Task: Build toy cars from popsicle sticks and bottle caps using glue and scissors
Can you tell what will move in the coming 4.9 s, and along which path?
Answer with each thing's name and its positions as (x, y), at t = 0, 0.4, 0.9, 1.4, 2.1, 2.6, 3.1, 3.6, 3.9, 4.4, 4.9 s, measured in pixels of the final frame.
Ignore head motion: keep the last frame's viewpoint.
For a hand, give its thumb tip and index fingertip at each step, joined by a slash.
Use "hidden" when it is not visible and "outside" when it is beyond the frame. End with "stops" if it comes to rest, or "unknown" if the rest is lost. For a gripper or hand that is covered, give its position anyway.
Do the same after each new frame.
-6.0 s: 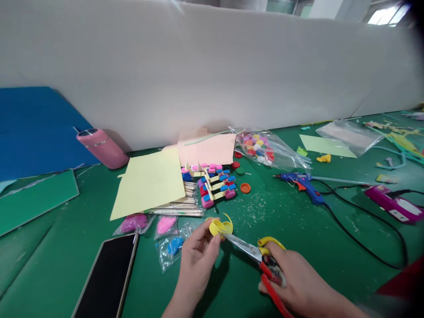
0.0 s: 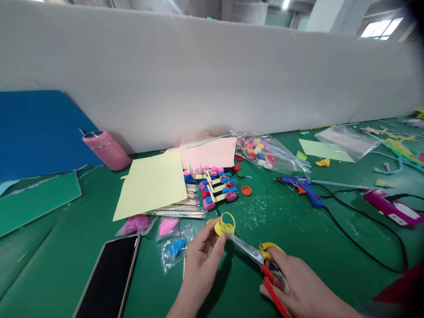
right hand: (260, 287)/(267, 272) (259, 285)/(269, 272) (260, 284)/(272, 273) (260, 282)/(271, 272) (262, 283)/(274, 273) (262, 284)/(275, 274) (262, 283)/(271, 271) (262, 285)/(270, 269) (264, 284)/(269, 264) (263, 285)/(272, 270) (263, 286)/(273, 273)

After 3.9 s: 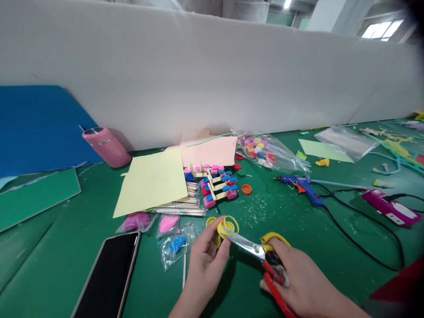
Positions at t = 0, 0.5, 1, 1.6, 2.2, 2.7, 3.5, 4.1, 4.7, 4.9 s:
right hand: (264, 281)/(268, 261) (262, 282)/(271, 267) stops

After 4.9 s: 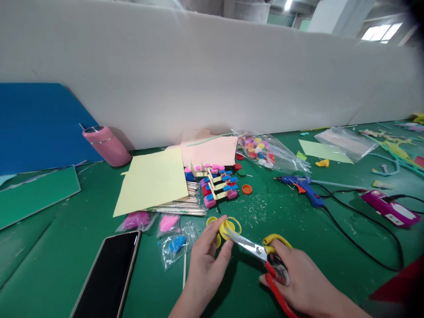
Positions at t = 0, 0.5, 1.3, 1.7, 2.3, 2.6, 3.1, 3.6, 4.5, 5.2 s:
scissors with red and yellow handles: (262, 253) (262, 252) (265, 252) (264, 251) (266, 249) (267, 250) (267, 248) (266, 247) (267, 223) (267, 223)
yellow bottle cap: (225, 230) (225, 229) (227, 229) (228, 230) (228, 229) (228, 229) (227, 229) (228, 230) (220, 238) (232, 235)
left hand: (229, 242)/(227, 219) (230, 240)/(226, 219) (232, 237)/(229, 221) (234, 240)/(230, 220) (232, 239)/(229, 218) (233, 240)/(229, 218) (231, 239)/(227, 218) (232, 239)/(227, 220) (215, 242)/(229, 230) (237, 243)/(234, 224)
right hand: (262, 277)/(273, 266) (262, 273)/(272, 263) (269, 279)/(273, 263) (268, 279)/(273, 263) (269, 276)/(274, 258) (272, 278)/(276, 259) (272, 275)/(279, 257) (271, 270)/(283, 258) (265, 240)/(273, 238) (266, 241)/(272, 237)

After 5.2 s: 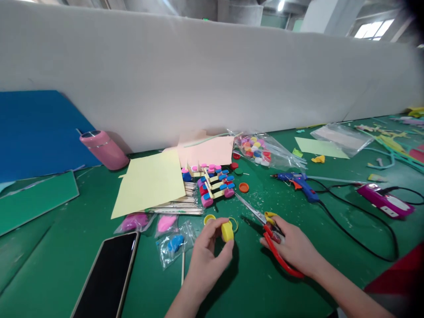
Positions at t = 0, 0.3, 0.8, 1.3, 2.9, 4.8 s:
scissors with red and yellow handles: (263, 220) (263, 220) (263, 221) (262, 221) (301, 238) (245, 208)
yellow bottle cap: (227, 232) (230, 235) (235, 236) (229, 233) (223, 254) (223, 250)
left hand: (232, 239)/(229, 222) (233, 243)/(231, 224) (236, 247)/(237, 224) (231, 245)/(229, 223) (223, 260)/(227, 250) unknown
right hand: (262, 237)/(268, 233) (262, 238)/(269, 234) (261, 240)/(269, 234) (262, 240)/(268, 233) (307, 257)/(300, 245) (245, 225)/(248, 218)

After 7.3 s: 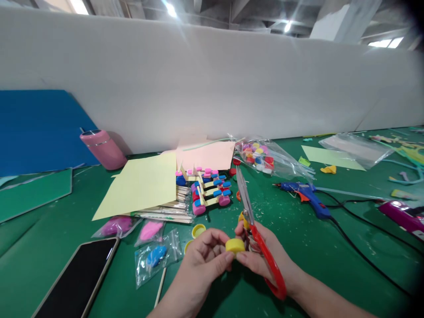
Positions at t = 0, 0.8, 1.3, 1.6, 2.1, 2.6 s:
scissors with red and yellow handles: (250, 219) (249, 219) (239, 229) (237, 233) (234, 244) (234, 248)
yellow bottle cap: (235, 246) (232, 244) (194, 220) (186, 225) (180, 229) (183, 230)
left hand: (234, 251)/(230, 246) (229, 256)/(233, 231) (200, 229)/(195, 211) (191, 232)/(187, 213) (183, 233)/(183, 216) (181, 234)/(188, 217)
right hand: (238, 259)/(239, 237) (234, 258)/(236, 238) (234, 261)/(241, 244) (236, 259)/(242, 244) (237, 272)/(245, 259) (235, 277)/(245, 267)

